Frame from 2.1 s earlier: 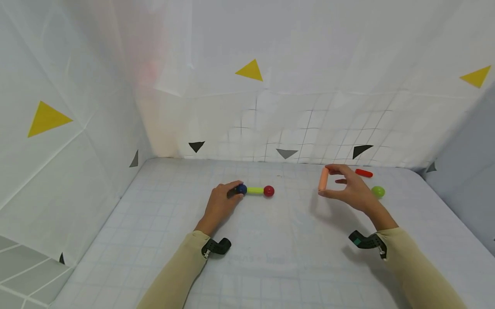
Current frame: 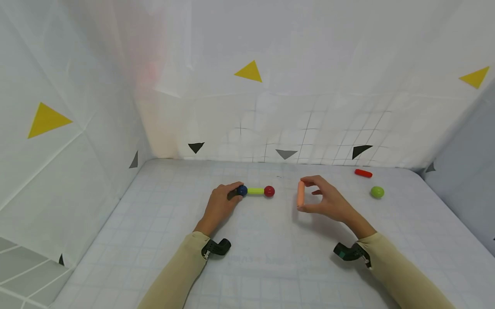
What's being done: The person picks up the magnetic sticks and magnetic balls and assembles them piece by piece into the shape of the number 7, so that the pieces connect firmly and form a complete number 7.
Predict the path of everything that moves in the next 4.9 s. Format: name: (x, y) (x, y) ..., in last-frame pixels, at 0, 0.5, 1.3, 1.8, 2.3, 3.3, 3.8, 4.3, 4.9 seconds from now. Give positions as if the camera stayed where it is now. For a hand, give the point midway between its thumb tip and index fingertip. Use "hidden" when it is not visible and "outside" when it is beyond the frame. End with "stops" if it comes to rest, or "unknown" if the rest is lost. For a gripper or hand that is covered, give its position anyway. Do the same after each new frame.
long peach magnetic stick: (301, 195) (294, 197) (288, 200) (285, 203) (280, 205) (272, 209) stops
right hand: (304, 194) (298, 196) (291, 200) (289, 203) (284, 204) (275, 209) stops

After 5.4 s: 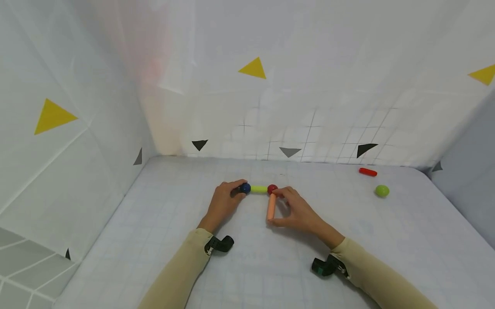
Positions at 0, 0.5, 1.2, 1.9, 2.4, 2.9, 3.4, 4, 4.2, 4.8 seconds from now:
left hand: (251, 188) (251, 189) (251, 189) (252, 188) (251, 186) (267, 197) (270, 198) (274, 202) stops
right hand: (274, 208) (275, 208) (273, 208) (273, 207) (273, 207) (274, 207) (273, 207) (273, 207) (274, 208) (282, 197)

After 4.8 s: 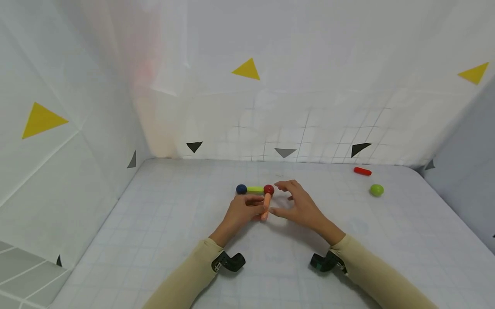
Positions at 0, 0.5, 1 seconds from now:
right hand: (277, 198) (294, 185) (316, 177)

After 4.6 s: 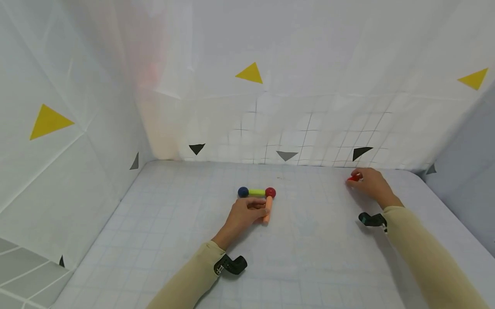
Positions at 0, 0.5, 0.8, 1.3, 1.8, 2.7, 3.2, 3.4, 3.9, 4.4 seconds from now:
short red magnetic stick: (354, 179) (353, 179) (352, 179) (346, 178) (339, 178) (332, 180) (325, 182) (321, 185) (319, 187) (314, 189)
right hand: (356, 181) (358, 181) (357, 182) (351, 180) (343, 179) (335, 181) (328, 183) (325, 185) (323, 187) (318, 189)

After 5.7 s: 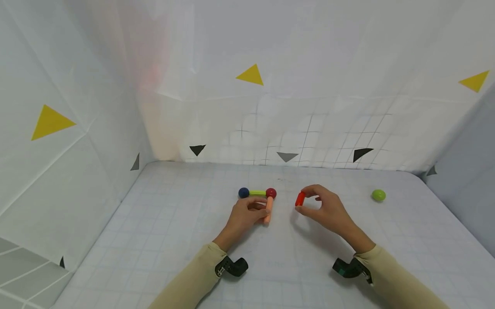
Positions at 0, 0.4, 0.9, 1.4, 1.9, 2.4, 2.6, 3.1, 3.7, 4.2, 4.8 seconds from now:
short red magnetic stick: (300, 199) (299, 201) (296, 203) (290, 210) (283, 218) (278, 221) (276, 223) (271, 226) (269, 228) stops
right hand: (304, 200) (303, 202) (300, 205) (293, 211) (287, 218) (282, 223) (280, 224) (275, 227) stops

